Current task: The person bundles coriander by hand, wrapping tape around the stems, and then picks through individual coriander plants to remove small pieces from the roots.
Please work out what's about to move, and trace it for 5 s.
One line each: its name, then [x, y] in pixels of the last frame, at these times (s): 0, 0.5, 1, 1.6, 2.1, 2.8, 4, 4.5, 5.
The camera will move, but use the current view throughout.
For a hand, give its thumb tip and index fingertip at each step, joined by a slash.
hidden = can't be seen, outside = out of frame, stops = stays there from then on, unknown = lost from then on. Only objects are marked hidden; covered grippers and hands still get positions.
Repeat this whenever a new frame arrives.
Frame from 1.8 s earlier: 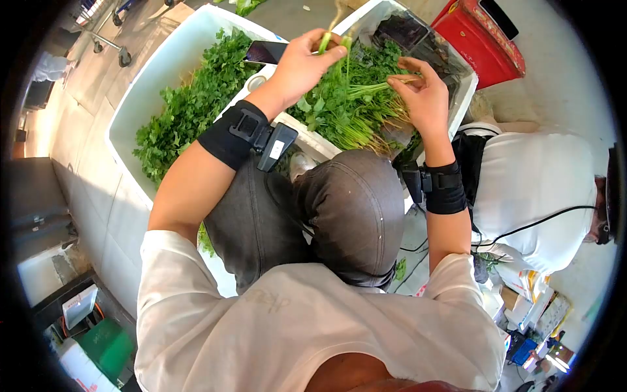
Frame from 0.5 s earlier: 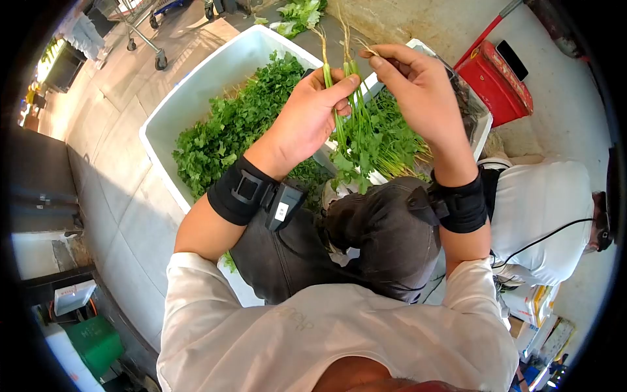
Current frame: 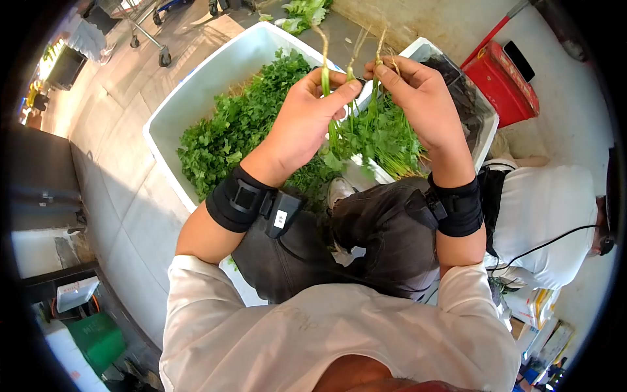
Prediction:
small bunch of coriander: [335, 118] [322, 113] [300, 109] [308, 133] [314, 126] [326, 127] [278, 106] [288, 112] [291, 122]
single coriander plant with root: [375, 108] [396, 111] [398, 107] [377, 117] [378, 115] [381, 105] [377, 121] [367, 126] [361, 126]
left hand: [359, 86]/[353, 82] [328, 67]/[319, 67] [291, 66]/[282, 69] [305, 73]/[311, 79] [309, 75]/[316, 79] [323, 74]/[328, 66] [255, 57]/[253, 58] [263, 58]/[267, 58] [266, 60]/[269, 64]
right hand: [378, 65]/[370, 63] [395, 68]/[398, 60] [376, 71]/[380, 56] [337, 101]/[330, 82] [341, 92]/[335, 76] [347, 75]/[343, 64] [342, 104]/[329, 95] [322, 117]/[309, 83] [318, 120]/[312, 107]

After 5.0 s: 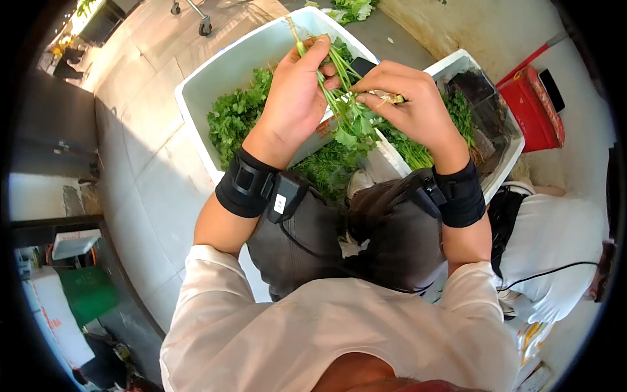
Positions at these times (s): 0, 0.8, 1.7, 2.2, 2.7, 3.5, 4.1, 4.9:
small bunch of coriander: [338, 96] [332, 86] [337, 83] [339, 90] [354, 100] [366, 103] [352, 105] [349, 94]
single coriander plant with root: [404, 113] [395, 113] [411, 109] [404, 112] [413, 108] [420, 105] [403, 118] [417, 106]
left hand: [323, 34]/[325, 39] [317, 34]/[320, 36] [321, 33]/[336, 39] [316, 30]/[326, 41] [318, 28]/[353, 45] [378, 62]/[396, 71] [392, 79]/[392, 73] [358, 43]/[360, 47]
right hand: [363, 99]/[360, 86] [368, 104]/[361, 93] [375, 84]/[372, 67] [366, 92]/[359, 75] [378, 65]/[376, 48] [385, 68]/[384, 56] [396, 60]/[371, 48] [395, 65]/[387, 58]

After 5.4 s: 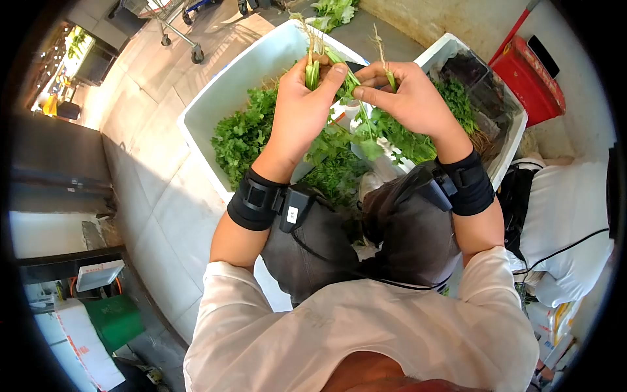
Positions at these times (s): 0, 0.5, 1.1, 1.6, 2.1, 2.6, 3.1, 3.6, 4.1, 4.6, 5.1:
small bunch of coriander: [333, 103] [339, 101] [335, 108] [336, 109] [331, 109] [339, 111] [345, 109] [344, 111] [348, 108] [352, 114] [326, 103]
single coriander plant with root: [395, 103] [401, 100] [400, 101] [398, 103] [399, 104] [395, 106] [404, 98] [405, 99] [407, 97] [403, 101] [411, 99]
left hand: [342, 64]/[340, 64] [345, 69]/[343, 75] [344, 66]/[345, 72] [339, 64]/[348, 73] [341, 68]/[343, 76] [338, 58]/[340, 64] [347, 64]/[352, 71] [350, 67]/[353, 76] [352, 67]/[360, 71] [360, 78]/[364, 78] [318, 55]/[320, 62]
right hand: [356, 92]/[355, 80] [366, 75]/[360, 72] [365, 82]/[362, 66] [368, 84]/[366, 69] [367, 87]/[367, 78] [355, 99]/[354, 70] [372, 68]/[372, 56] [368, 81]/[365, 65] [371, 75]/[368, 62] [370, 74]/[369, 60] [383, 79]/[379, 68]

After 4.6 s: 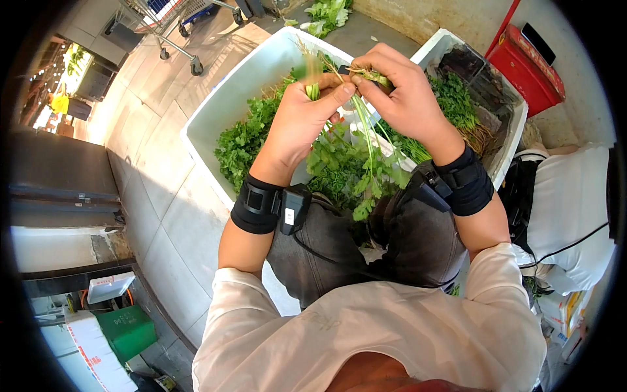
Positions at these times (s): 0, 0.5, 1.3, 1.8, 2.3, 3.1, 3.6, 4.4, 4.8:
small bunch of coriander: [345, 120] [320, 111] [328, 115] [306, 104] [316, 109] [349, 109] [336, 91] [339, 99] [330, 95]
single coriander plant with root: [395, 103] [403, 100] [396, 98] [403, 102] [389, 111] [394, 98] [382, 94] [361, 87] [364, 85]
left hand: [350, 84]/[355, 83] [308, 64]/[311, 70] [331, 69]/[328, 75] [279, 56]/[284, 60] [287, 52]/[295, 55] [341, 58]/[356, 53] [320, 52]/[334, 49] [340, 62]/[339, 63] [335, 62]/[333, 63]
right hand: [359, 79]/[357, 65] [373, 82]/[368, 71] [362, 75]/[365, 64] [389, 87]/[396, 84] [344, 94]/[338, 88] [351, 81]/[350, 71] [365, 91]/[356, 57] [365, 80]/[348, 60] [362, 76]/[355, 73]

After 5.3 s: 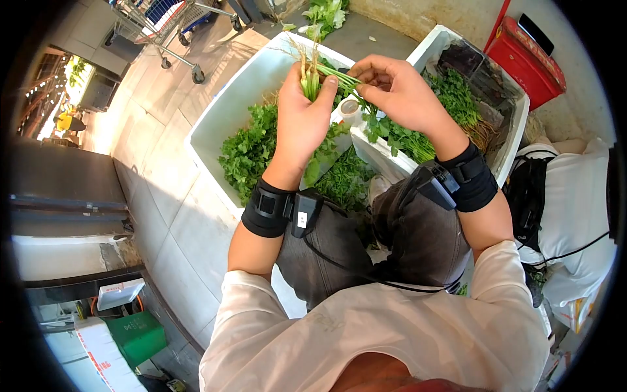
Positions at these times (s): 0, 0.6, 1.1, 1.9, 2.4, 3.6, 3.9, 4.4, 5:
left hand: [332, 74]/[326, 72] [329, 76]/[325, 74] [329, 75]/[327, 73] [340, 79]/[334, 76] [313, 67]/[306, 67] [337, 74]/[330, 73] [309, 67]/[300, 68] [302, 65]/[293, 65] [325, 63]/[317, 62]
right hand: [359, 87]/[351, 75] [363, 83]/[349, 70] [356, 89]/[349, 76] [357, 87]/[354, 76] [358, 90]/[355, 81] [356, 85]/[361, 78] [359, 84]/[364, 80] [359, 95]/[350, 83] [361, 92]/[362, 82]

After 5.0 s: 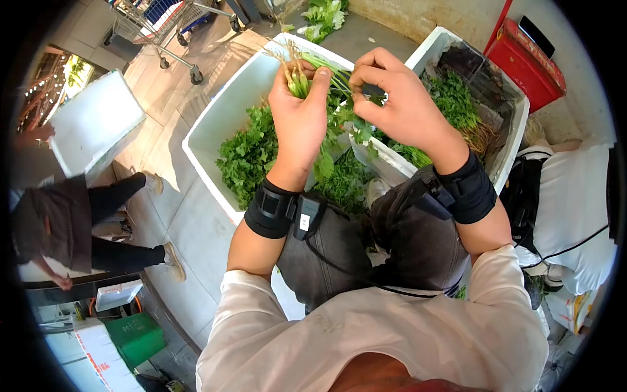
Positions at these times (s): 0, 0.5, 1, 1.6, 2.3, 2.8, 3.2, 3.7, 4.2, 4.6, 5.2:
small bunch of coriander: [328, 103] [300, 100] [340, 105] [340, 105] [329, 93] [410, 54] [427, 71] [426, 94] [437, 86] [430, 86] [433, 79]
left hand: [324, 66]/[316, 65] [272, 67]/[269, 70] [333, 66]/[339, 60] [314, 63]/[334, 65] [276, 54]/[298, 62] [401, 4]/[399, 25] [415, 48]/[419, 45] [420, 71]/[422, 72] [430, 45]/[431, 50] [435, 70]/[435, 74] [436, 68]/[437, 69]
right hand: [361, 96]/[362, 86] [362, 129]/[351, 124] [355, 79]/[351, 70] [356, 94]/[352, 86] [388, 51]/[380, 40] [473, 70]/[469, 69] [440, 155]/[437, 150] [442, 162]/[438, 154] [435, 171]/[432, 160] [432, 168]/[429, 158] [459, 140]/[463, 131]

